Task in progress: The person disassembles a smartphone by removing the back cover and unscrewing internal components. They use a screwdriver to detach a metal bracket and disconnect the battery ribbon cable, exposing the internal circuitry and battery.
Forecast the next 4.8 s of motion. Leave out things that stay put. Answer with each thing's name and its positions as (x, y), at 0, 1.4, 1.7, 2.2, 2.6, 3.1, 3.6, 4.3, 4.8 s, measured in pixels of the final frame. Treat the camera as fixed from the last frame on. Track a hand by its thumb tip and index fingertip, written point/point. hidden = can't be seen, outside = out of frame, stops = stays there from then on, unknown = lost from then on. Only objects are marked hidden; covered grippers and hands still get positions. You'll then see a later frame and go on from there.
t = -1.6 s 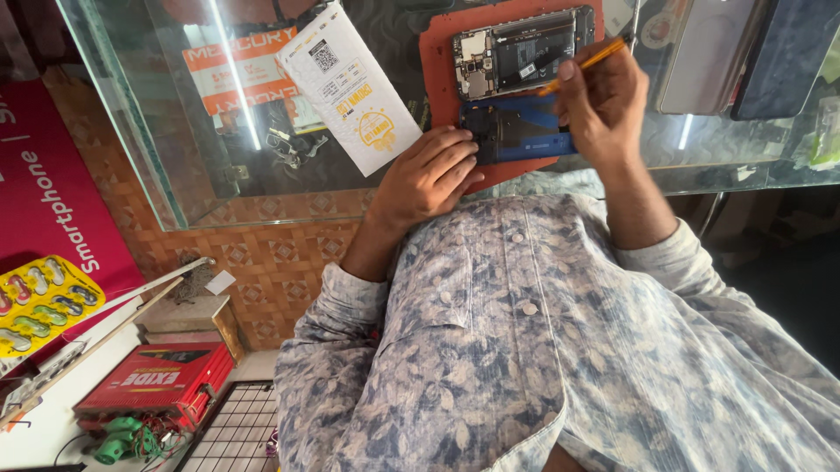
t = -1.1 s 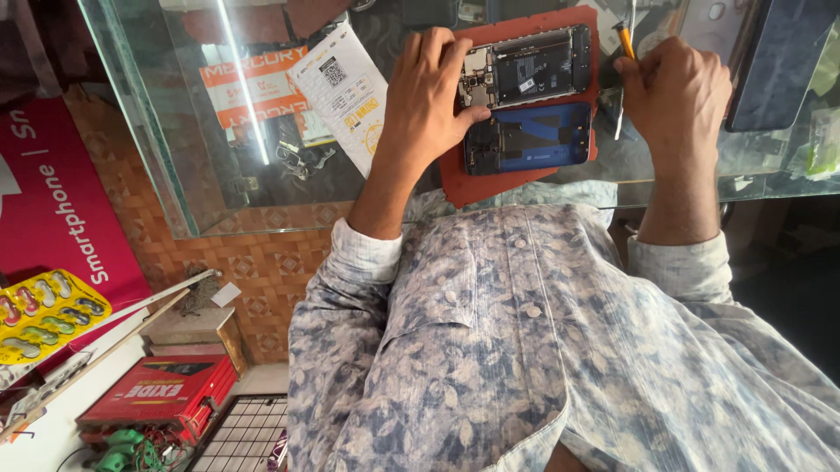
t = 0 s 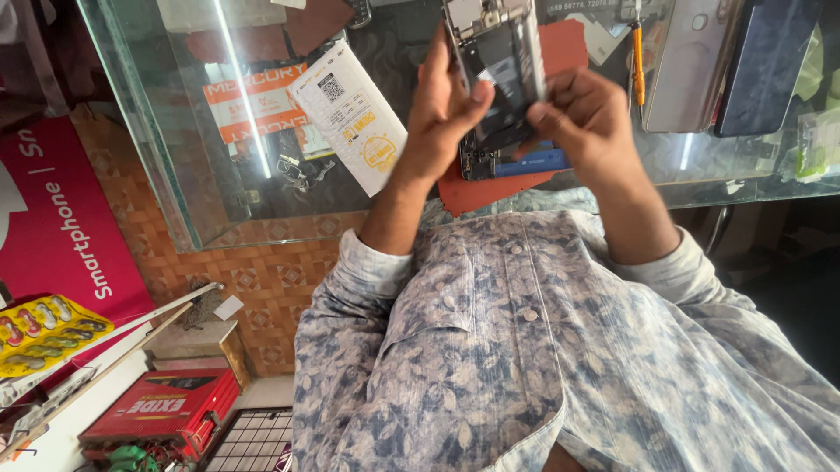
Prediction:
opened smartphone with exposed battery: (496, 68) (515, 94) (521, 95) (520, 104) (518, 103) (523, 105) (510, 100) (516, 105) (509, 107)
left hand: (486, 82)/(464, 7) (513, 116)/(507, 56) (520, 123)/(512, 60) (482, 121)/(511, 61) (467, 108)/(513, 60) (485, 123)/(513, 57) (505, 121)/(497, 49) (492, 117)/(511, 61) (486, 98)/(503, 71)
right hand: (537, 105)/(536, 98) (538, 88)/(546, 84) (544, 89)/(554, 84) (543, 86)/(555, 84) (526, 92)/(540, 85) (522, 101)/(544, 92) (555, 85)/(571, 72) (549, 85)/(562, 51) (545, 89)/(551, 63)

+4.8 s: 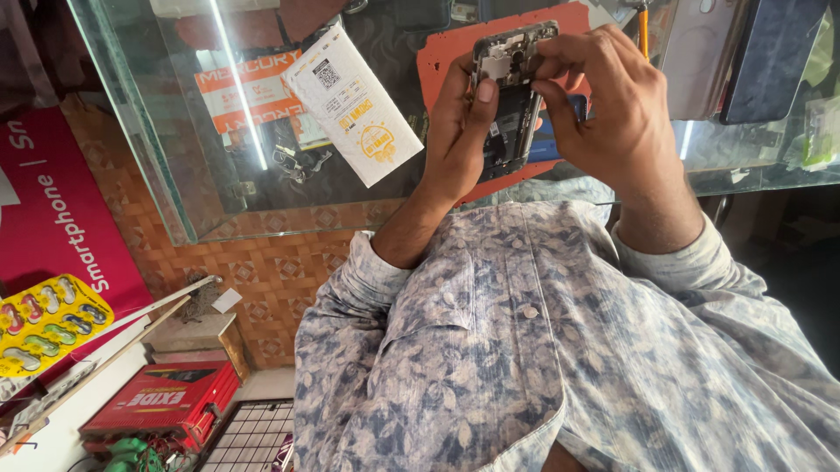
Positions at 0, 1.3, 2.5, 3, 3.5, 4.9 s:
opened smartphone with exposed battery: (509, 98) (486, 83) (463, 61) (467, 48) (493, 49) (498, 87)
long metal pry tool: hidden (630, 72) (630, 72) (630, 72) (630, 72) (721, 104)
left hand: (486, 89)/(503, 61) (415, 102)/(467, 40) (510, 116)/(453, 38) (503, 122)/(451, 33) (531, 130)/(479, 33) (538, 168)/(442, 51)
right hand: (546, 79)/(552, 53) (485, 138)/(499, 119) (563, 180)/(563, 163) (676, 77)/(672, 77) (638, 93)/(651, 102) (646, 97)/(642, 98)

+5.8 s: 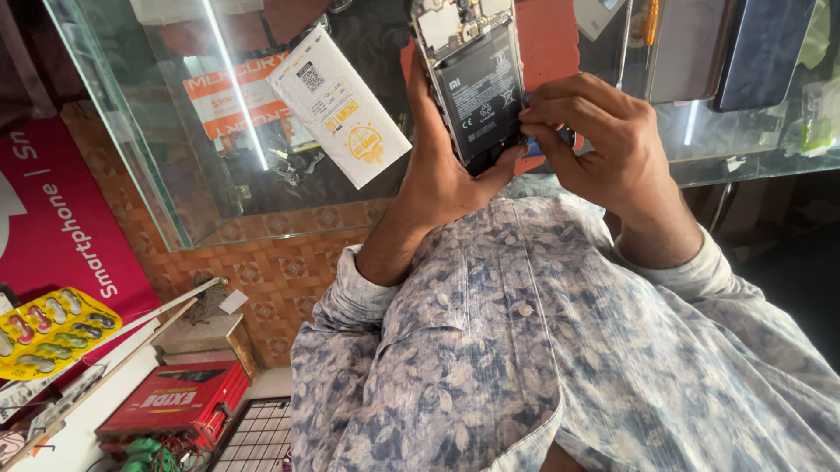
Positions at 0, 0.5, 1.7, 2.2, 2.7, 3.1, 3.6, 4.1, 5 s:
opened smartphone with exposed battery: (471, 79) (475, 81) (459, 74) (477, 75) (485, 72) (476, 69) (468, 67) (470, 69) (458, 62)
left hand: (519, 149)/(427, 43) (519, 151)/(433, 43) (507, 141)/(414, 49) (515, 141)/(427, 48) (508, 144)/(425, 45) (513, 136)/(428, 33) (510, 132)/(428, 42) (506, 133)/(424, 37) (503, 114)/(424, 44)
right hand: (530, 122)/(534, 115) (538, 126)/(529, 125) (539, 120)/(523, 116) (523, 122)/(531, 114) (524, 108)/(543, 108) (523, 106)/(541, 111) (523, 111)/(537, 105) (525, 98)/(527, 102) (511, 120)/(539, 112)

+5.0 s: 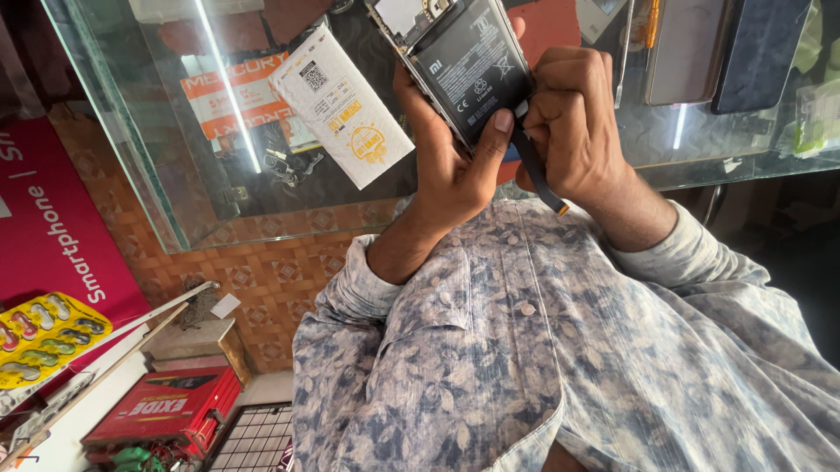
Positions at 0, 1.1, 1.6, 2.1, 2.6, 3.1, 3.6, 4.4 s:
opened smartphone with exposed battery: (459, 60) (441, 57) (432, 60) (442, 57) (457, 56) (474, 63) (473, 61) (466, 60)
left hand: (503, 113)/(425, 41) (481, 128)/(383, 35) (481, 132)/(425, 24) (388, 106)/(432, 17) (399, 106)/(433, 17) (397, 124)/(454, 36) (394, 131)/(455, 40) (416, 97)/(461, 35)
right hand: (511, 119)/(539, 111) (611, 106)/(599, 115) (623, 103)/(628, 98) (632, 82)/(646, 90) (620, 64)/(640, 49) (490, 146)/(496, 128) (492, 143)/(485, 138) (493, 130)/(497, 119)

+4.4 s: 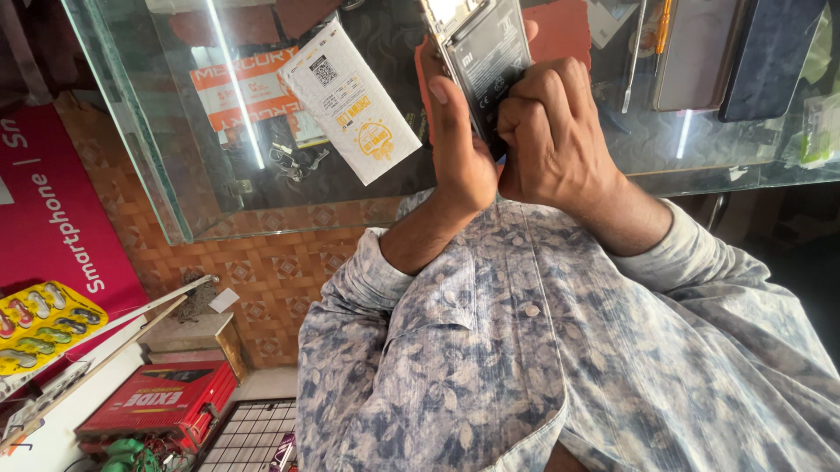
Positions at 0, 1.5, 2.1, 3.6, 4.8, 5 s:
opened smartphone with exposed battery: (480, 55) (437, 48) (471, 63) (459, 74) (465, 83) (467, 84)
long metal pry tool: (634, 52) (634, 52) (634, 52) (638, 24) (676, 176) (607, 199)
flat white box with QR code and yellow print: (350, 101) (350, 101) (222, 238) hidden hidden hidden
left hand: (430, 90)/(475, 30) (381, 77)/(454, 21) (431, 68)/(465, 25) (515, 126)/(454, 58) (528, 127)/(452, 73) (530, 123)/(448, 80)
right hand: (504, 126)/(510, 115) (497, 135)/(510, 147) (631, 45)/(651, 42) (631, 61)/(639, 60) (571, 126)/(596, 132) (538, 136)/(564, 147)

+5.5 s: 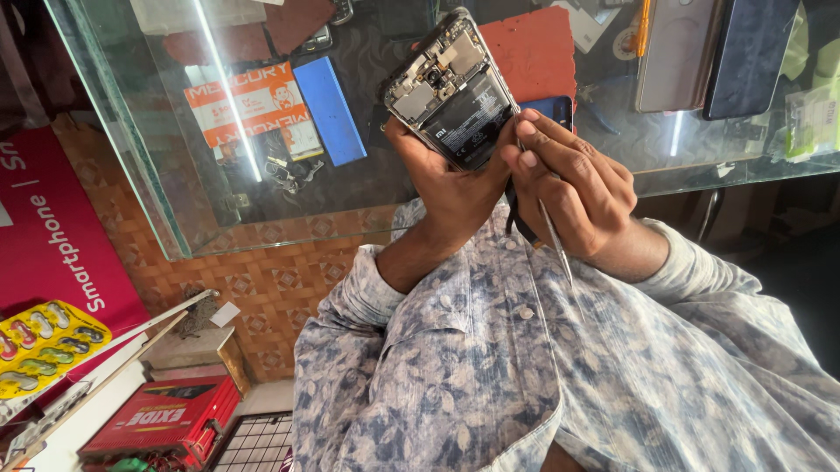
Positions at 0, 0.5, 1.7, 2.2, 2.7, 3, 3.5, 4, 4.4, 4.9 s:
long metal pry tool: (549, 220) (645, 181) (691, 159) (695, 124) (647, 208) (689, 116) (681, 128) (662, 164) (639, 185) (587, 206)
left hand: (515, 134)/(437, 100) (520, 130)/(442, 89) (523, 142)/(433, 84) (522, 147)/(428, 73) (520, 131)/(429, 81) (519, 134)/(432, 83) (520, 134)/(433, 81) (520, 131)/(431, 83) (519, 132)/(434, 87) (519, 130)/(442, 95)
right hand: (511, 142)/(535, 159) (547, 124)/(580, 134) (565, 121)/(596, 135) (579, 115)/(608, 127) (559, 150)/(587, 151) (590, 123)/(601, 112) (588, 122)/(597, 112) (569, 128)/(585, 126) (558, 128)/(575, 134) (540, 135)/(549, 143)

